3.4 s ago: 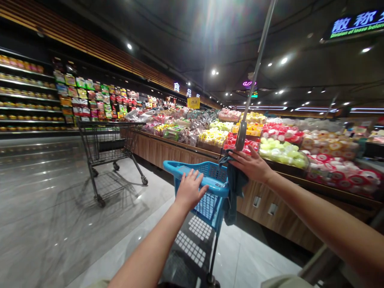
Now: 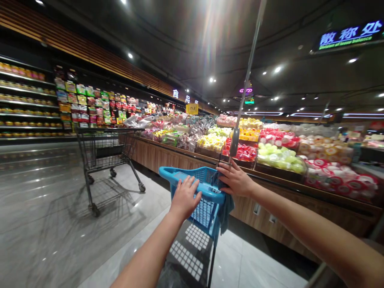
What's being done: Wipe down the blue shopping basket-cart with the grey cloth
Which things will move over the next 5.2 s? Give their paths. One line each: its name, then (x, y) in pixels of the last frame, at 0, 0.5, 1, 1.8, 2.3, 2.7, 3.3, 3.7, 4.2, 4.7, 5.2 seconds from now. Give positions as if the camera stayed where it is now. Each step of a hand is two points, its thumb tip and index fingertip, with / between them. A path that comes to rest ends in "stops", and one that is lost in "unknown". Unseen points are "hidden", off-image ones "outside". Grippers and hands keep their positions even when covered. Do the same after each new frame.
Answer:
blue shopping basket-cart: (199, 204) (197, 202) (197, 202) (196, 201) (196, 200) (193, 198) (191, 196) (189, 196) (187, 197) (186, 197) (186, 192)
grey cloth: (225, 202) (225, 191) (226, 191) (227, 185) (242, 162) (214, 159) (213, 140) (210, 152) (214, 143) (205, 173) (215, 182)
right hand: (221, 187)/(218, 180) (223, 172)/(218, 170) (226, 171)/(221, 170) (232, 167)/(227, 167) (233, 124)/(226, 122) (218, 142)/(210, 134) (208, 117)/(204, 116) (214, 125)/(206, 124) (211, 122)/(208, 112) (203, 168)/(211, 153) (218, 163)/(214, 160)

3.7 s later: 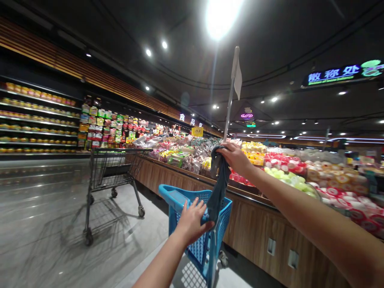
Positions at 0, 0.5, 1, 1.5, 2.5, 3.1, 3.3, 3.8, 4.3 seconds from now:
blue shopping basket-cart: (198, 224) (195, 225) (194, 224) (194, 219) (199, 223) (223, 242) (226, 242) (228, 240) (228, 240)
grey cloth: (220, 178) (223, 168) (214, 198) (224, 210) (209, 250) (210, 280) (220, 276) (209, 273) (241, 259)
left hand: (214, 224)/(209, 206) (214, 225)/(208, 206) (212, 231)/(203, 200) (199, 215)/(191, 195) (156, 199)/(154, 187) (198, 235)/(196, 212) (201, 240)/(197, 218) (201, 241)/(198, 218) (206, 241)/(200, 218)
right hand: (223, 152)/(215, 151) (220, 150)/(217, 141) (212, 193)/(220, 178) (226, 188)/(222, 185) (201, 226)/(199, 216) (213, 243)/(209, 232) (214, 239)/(210, 227) (215, 242)/(213, 230) (212, 241)/(213, 223)

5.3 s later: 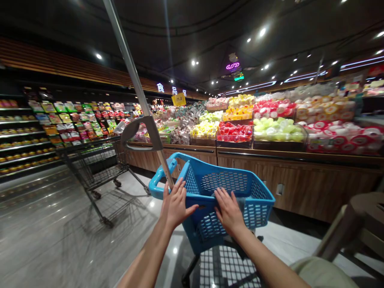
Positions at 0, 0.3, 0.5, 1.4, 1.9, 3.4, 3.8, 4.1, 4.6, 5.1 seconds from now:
blue shopping basket-cart: (217, 198) (216, 200) (214, 200) (214, 198) (213, 199) (214, 197) (213, 198) (212, 196) stops
grey cloth: (239, 210) (245, 219) (248, 224) (209, 211) (208, 204) (218, 209) (221, 209) (216, 207) (258, 208) (242, 211)
right hand: (218, 205)/(215, 192) (247, 203)/(243, 193) (241, 195)/(236, 190) (209, 205)/(204, 191) (204, 203)/(206, 189) (227, 209)/(218, 195) (223, 204)/(220, 195) (221, 205)/(214, 194) (259, 212)/(254, 200) (245, 208)/(236, 198)

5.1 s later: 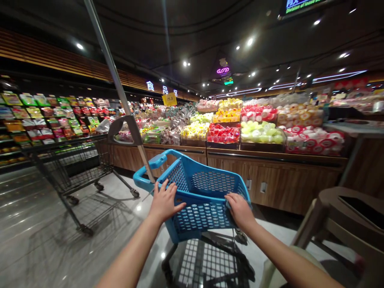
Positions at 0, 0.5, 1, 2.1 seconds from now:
grey cloth: (230, 208) (212, 206) (224, 208) (219, 215)
left hand: (185, 202)/(179, 187) (198, 210)/(197, 190) (202, 212)/(199, 192) (195, 207)/(191, 194)
right hand: (232, 205)/(224, 196) (214, 211)/(206, 195) (231, 212)/(225, 196) (226, 218)/(213, 200)

